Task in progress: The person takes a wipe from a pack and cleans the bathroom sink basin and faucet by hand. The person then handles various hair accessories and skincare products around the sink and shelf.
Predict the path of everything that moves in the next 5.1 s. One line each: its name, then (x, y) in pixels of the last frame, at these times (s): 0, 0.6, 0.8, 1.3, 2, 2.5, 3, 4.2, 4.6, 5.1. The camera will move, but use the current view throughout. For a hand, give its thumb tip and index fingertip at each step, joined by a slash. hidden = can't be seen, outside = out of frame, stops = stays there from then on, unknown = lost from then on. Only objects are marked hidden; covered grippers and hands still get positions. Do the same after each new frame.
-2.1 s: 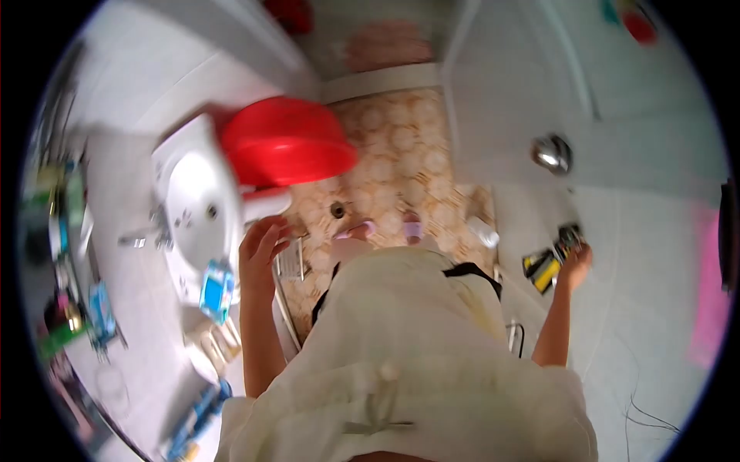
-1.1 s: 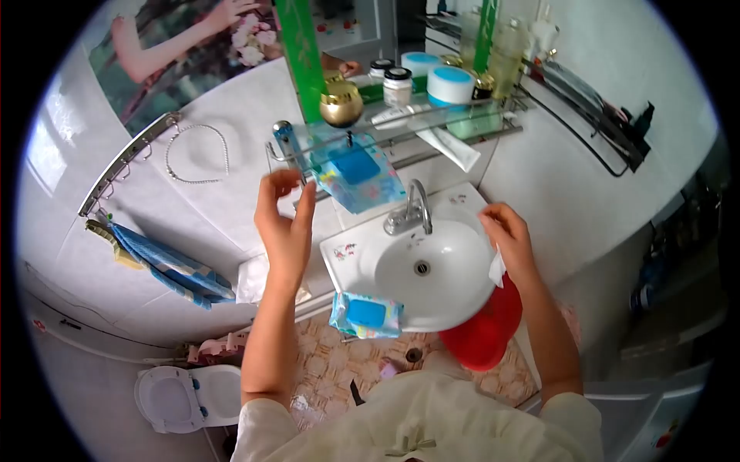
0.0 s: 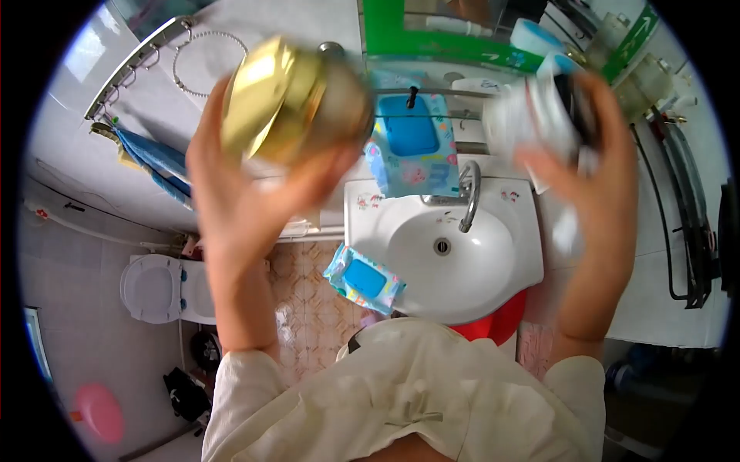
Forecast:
white wet wipe: (567, 229) (439, 243) (426, 244) (401, 246) (570, 155) (585, 135) hidden (492, 290) (487, 289) hidden
round gold cream jar: (291, 106) (325, 233) (328, 230) (359, 205) (362, 196) stops
small white jar with black lid: (539, 118) (384, 194) (380, 186) stops
small white lotion bottle: (476, 89) (476, 89) (476, 89) (476, 89) (476, 89) (492, 77) (411, 278) (350, 181) stops
left hand: (358, 151)/(284, 78) (343, 244)/(317, 228) (344, 239)/(320, 223) (367, 218)/(350, 198) (374, 211)/(350, 187) (352, 227)/(343, 210) (409, 297)/(410, 263) (350, 189)/(348, 182) (344, 186)/(343, 177) (405, 197)/(417, 199)
right hand: (517, 150)/(550, 82) (377, 208)/(390, 187) (373, 198)/(386, 179) (382, 219)/(393, 200) (533, 91)/(526, 73) (526, 83)/(525, 63) (418, 300)/(412, 272) (481, 287)/(479, 272) (472, 286)/(472, 273) (477, 174)/(486, 141)

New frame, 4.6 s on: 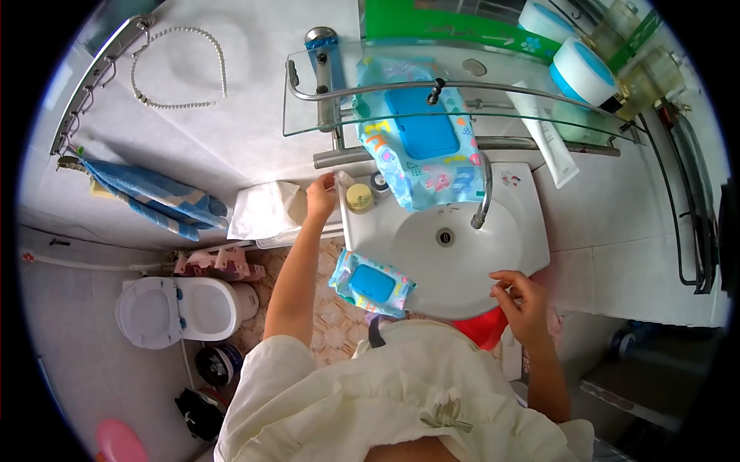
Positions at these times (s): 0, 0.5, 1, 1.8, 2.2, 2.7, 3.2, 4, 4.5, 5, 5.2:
white wet wipe: (511, 292) hidden hidden hidden hidden (550, 287) (495, 369) (513, 293) (512, 423) outside outside
blue wet wipe pack: (421, 132) (421, 132) (424, 128) (422, 136) (425, 109) stops
silver coin: (474, 67) (474, 67) hidden hidden (496, 104) (557, 210) (492, 297) (425, 272) (502, 364) (533, 442) outside
silver coin: hidden hidden hidden hidden hidden hidden (501, 305) (517, 193) (527, 372) (547, 453) outside
left hand: (338, 187)/(336, 176) (436, 215)/(450, 216) (459, 212)/(473, 163) (439, 193)/(476, 175) (464, 156)/(494, 135) (509, 224)/(519, 191) (491, 306)/(498, 290) (418, 295)/(435, 262) (497, 380)/(516, 363) (527, 459)/(546, 442) outside
right hand: (495, 290)/(495, 276) (512, 182)/(523, 144) (468, 134)/(484, 69) (499, 118)/(500, 91) (530, 126)/(527, 113) (572, 219)/(571, 205) (506, 316)/(510, 306) (532, 210)/(518, 195) (540, 380)/(531, 367) (552, 456)/(550, 450) outside

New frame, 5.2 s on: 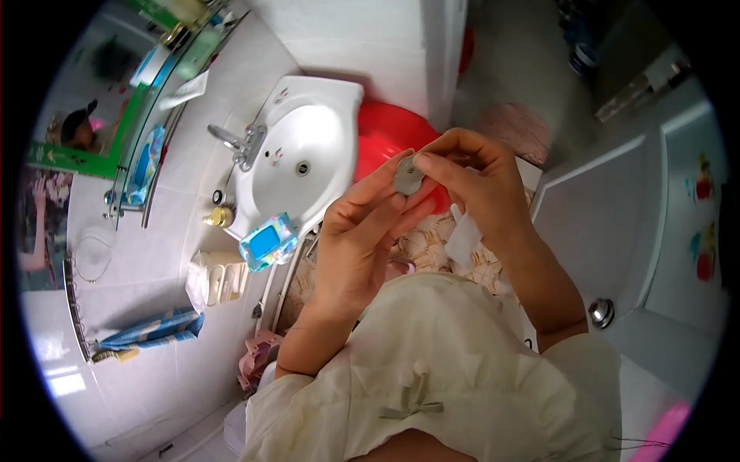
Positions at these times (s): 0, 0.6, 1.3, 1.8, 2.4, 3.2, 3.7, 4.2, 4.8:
white wet wipe: (462, 239) hidden hidden hidden hidden (322, 195) (225, 183) (215, 98) (175, 30)
silver coin: (406, 181) (566, 306) hidden hidden hidden hidden hidden hidden hidden
silver coin: (409, 169) (567, 306) hidden hidden hidden hidden hidden hidden hidden
left hand: (398, 200)/(403, 157) (561, 305)/(579, 280) (564, 299)/(564, 292) (554, 285)/(552, 279) (527, 275)/(528, 264) (329, 214)/(317, 207) (213, 197)/(214, 202) (150, 76)/(118, 90) (152, 55)/(118, 73)
right hand: (422, 163)/(421, 163) (568, 315)/(576, 311) (549, 405)/(548, 404) (565, 397)/(563, 400) (567, 359)/(563, 355) (328, 199)/(334, 189) (229, 174)/(224, 173) (212, 101)/(202, 94) (166, 43)/(170, 20)

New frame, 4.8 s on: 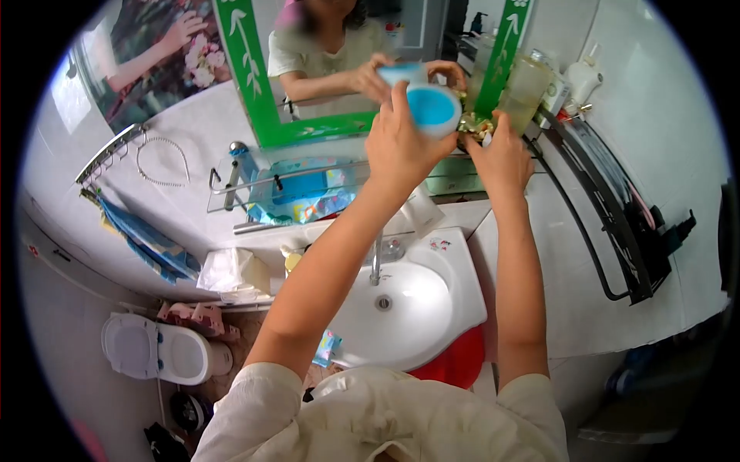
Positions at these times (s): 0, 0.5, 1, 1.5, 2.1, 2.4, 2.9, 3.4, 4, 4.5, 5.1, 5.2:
white wet wipe: (487, 140) (449, 181) (389, 246) (357, 269) (340, 281) (335, 284) (536, 147) hidden hidden hidden hidden (486, 280)
white and blue cream tub: (430, 111) (275, 303) (286, 289) (303, 287) (301, 294) (297, 294) stops
black jar with gold lid: (475, 128) (463, 125) (377, 207) (338, 285) (331, 267) stops
tall bottle of yellow liquid: (523, 92) (523, 92) (523, 92) (523, 92) (523, 92) (523, 92) (523, 92) (534, 92) (471, 249) (469, 223) stops
small beige hair clip: hidden hidden (469, 128) (469, 128) (469, 128) (469, 128) (469, 128) (469, 128) (469, 128) (469, 128) (476, 150) (477, 155)
left hand: (447, 134)/(404, 84) (293, 322)/(245, 277) (292, 303)/(265, 276) (299, 302)/(282, 273) (301, 306)/(280, 276) (301, 309)/(275, 276) (298, 307)/(286, 286) (294, 315)/(283, 298) (300, 323)/(291, 306) (345, 258)/(352, 249) (469, 129)/(467, 126) (469, 127)/(466, 123)
right hand: (466, 137)/(498, 119) (441, 137)/(481, 131) (342, 234)/(392, 187) (327, 294)/(346, 277) (324, 279)/(337, 259) (328, 291)/(340, 267) (521, 129)/(542, 129) (510, 83)/(550, 89) (460, 251)/(481, 244) (454, 231)/(475, 226) (467, 277)/(480, 264) (477, 276)/(490, 262)

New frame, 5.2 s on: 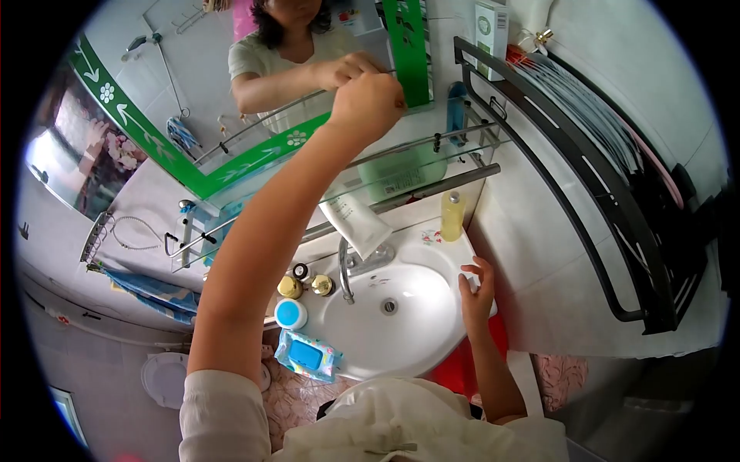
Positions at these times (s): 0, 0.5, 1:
white wet wipe: (473, 281) (466, 271) (417, 303)
small beige hair clip: (387, 152) (369, 213) (386, 281)
left hand: (398, 110)/(395, 105) (348, 222)/(360, 203) (373, 290)/(378, 272)
right hand: (462, 278)/(475, 259) (456, 240)/(456, 231) (395, 291)/(393, 277)

